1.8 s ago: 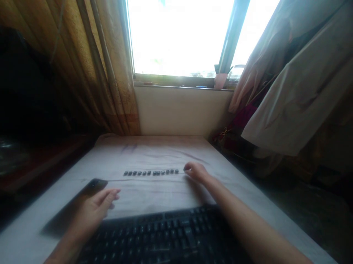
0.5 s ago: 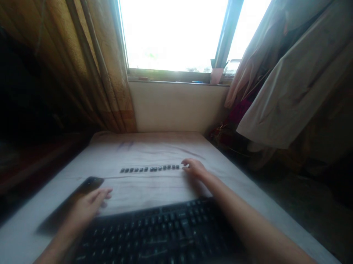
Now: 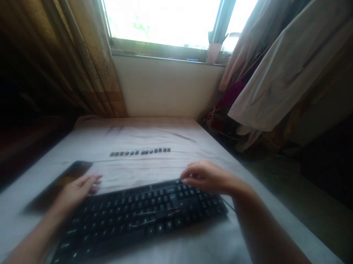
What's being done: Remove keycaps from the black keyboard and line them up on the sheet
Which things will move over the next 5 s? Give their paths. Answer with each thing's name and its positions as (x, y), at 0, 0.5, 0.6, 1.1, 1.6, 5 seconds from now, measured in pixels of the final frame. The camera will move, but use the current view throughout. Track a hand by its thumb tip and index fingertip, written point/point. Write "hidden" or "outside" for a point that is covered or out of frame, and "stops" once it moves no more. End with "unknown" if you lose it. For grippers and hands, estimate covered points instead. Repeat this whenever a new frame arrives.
wire keycap puller with black handle: (161, 215) (161, 215) (159, 216) (181, 181) (194, 156) hidden
right hand: (185, 182)/(181, 184) (174, 215)/(172, 211) (173, 212)/(169, 212) (183, 189)/(182, 189) (185, 162)/(187, 160) (175, 195)/(184, 200)

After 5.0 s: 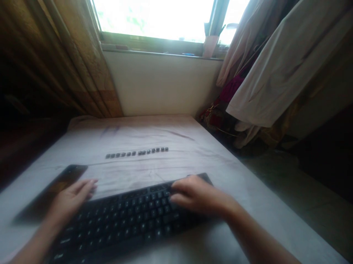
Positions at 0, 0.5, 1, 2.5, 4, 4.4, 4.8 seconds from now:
small black keycap: hidden hidden (172, 179) (149, 199) (171, 149) stops
right hand: (174, 197)/(183, 203) (175, 187)/(173, 183) (174, 181)/(172, 181) (156, 202)/(148, 193) (172, 149)/(171, 149) (173, 150)/(172, 147) (174, 158)/(172, 161)

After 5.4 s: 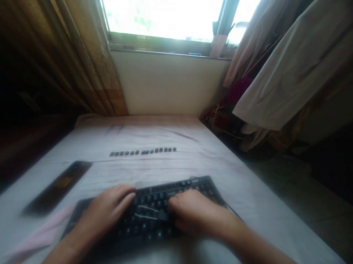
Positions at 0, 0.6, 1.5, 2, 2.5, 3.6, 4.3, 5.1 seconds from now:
wire keycap puller with black handle: (163, 216) (191, 175) (185, 175) (186, 172) (200, 156) (167, 198) (166, 201) (165, 204)
small black keycap: hidden hidden hidden hidden (190, 171) (153, 205) (153, 200) (182, 147)
left hand: (133, 195)/(135, 191) (132, 195)/(135, 190) (132, 196)/(134, 191) (136, 205)/(136, 189) (137, 209)/(138, 188) (158, 211)/(157, 210) (153, 203)/(152, 198) (132, 189)/(135, 180)
right hand: (177, 219)/(176, 217) (185, 187)/(186, 186) (184, 179)/(184, 183) (184, 177)/(185, 182) (191, 163)/(190, 167) (162, 200)/(154, 204) (164, 199)/(158, 200) (184, 148)/(181, 148)

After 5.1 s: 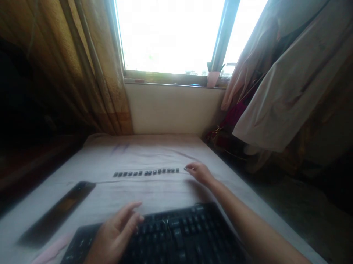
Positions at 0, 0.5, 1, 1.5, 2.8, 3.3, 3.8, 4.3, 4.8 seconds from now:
wire keycap puller with black handle: (170, 236) (170, 236) (170, 236) (170, 229) (205, 195) (199, 201) (198, 197) (199, 197) (179, 222)
small black keycap: hidden hidden hidden hidden hidden hidden hidden (193, 214) (163, 243)
left hand: (136, 215)/(139, 205) (135, 217)/(138, 206) (134, 215)/(136, 205) (125, 208)/(126, 202) (130, 219)/(132, 215) (133, 222)/(134, 217) (132, 224)/(134, 217) (137, 227)/(139, 214) (166, 251)/(166, 245)
right hand: (188, 169)/(185, 169) (184, 170)/(182, 169) (187, 170)/(184, 169) (172, 241)/(168, 239) (197, 203)/(198, 202) (195, 208)/(194, 209) (195, 203)/(197, 208) (191, 205)/(193, 212) (168, 233)/(169, 241)

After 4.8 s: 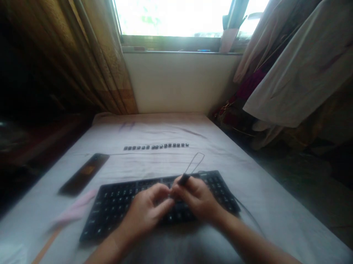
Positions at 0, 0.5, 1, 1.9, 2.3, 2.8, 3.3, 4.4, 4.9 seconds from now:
wire keycap puller with black handle: (184, 180) (184, 196) (184, 193) (183, 189) (183, 189) (183, 189) (183, 189) (165, 165) (165, 172)
small black keycap: (170, 194) (167, 189) (165, 190) (190, 145) stops
left hand: (173, 200)/(172, 197) (167, 193)/(167, 189) (165, 193)/(165, 187) (158, 186)/(159, 177) (149, 180)/(152, 178) (149, 181)/(152, 179) (136, 171)/(137, 168) unknown
right hand: (174, 187)/(175, 193) (182, 184)/(174, 184) (182, 188)/(178, 188) (191, 148)/(188, 147) (193, 144)/(191, 144) (193, 143)/(192, 145) (192, 152)/(188, 150) (159, 180)/(163, 177) (157, 177)/(155, 178)

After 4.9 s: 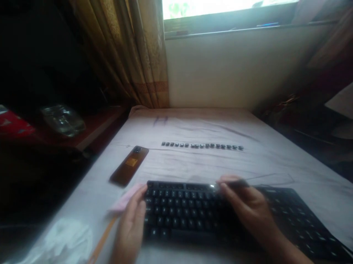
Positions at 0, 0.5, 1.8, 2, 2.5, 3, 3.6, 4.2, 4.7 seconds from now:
wire keycap puller with black handle: (238, 184) (233, 253) (158, 166) (153, 174) (150, 183) (146, 190) (147, 191) (153, 185) (158, 180)
left hand: (142, 200)/(145, 188) (147, 200)/(149, 187) (123, 216)/(135, 208) (121, 227)/(130, 246) (139, 219)/(134, 238) (139, 218)/(136, 233) (139, 218)/(137, 232) (140, 223)/(148, 217) (140, 219)/(145, 217)
right hand: (223, 188)/(219, 187) (219, 240)/(212, 232) (152, 172)/(154, 173) (148, 180)/(149, 181) (147, 187)/(146, 190) (145, 191)/(144, 194) (144, 193)/(143, 198) (149, 188)/(148, 190) (151, 182)/(155, 182)

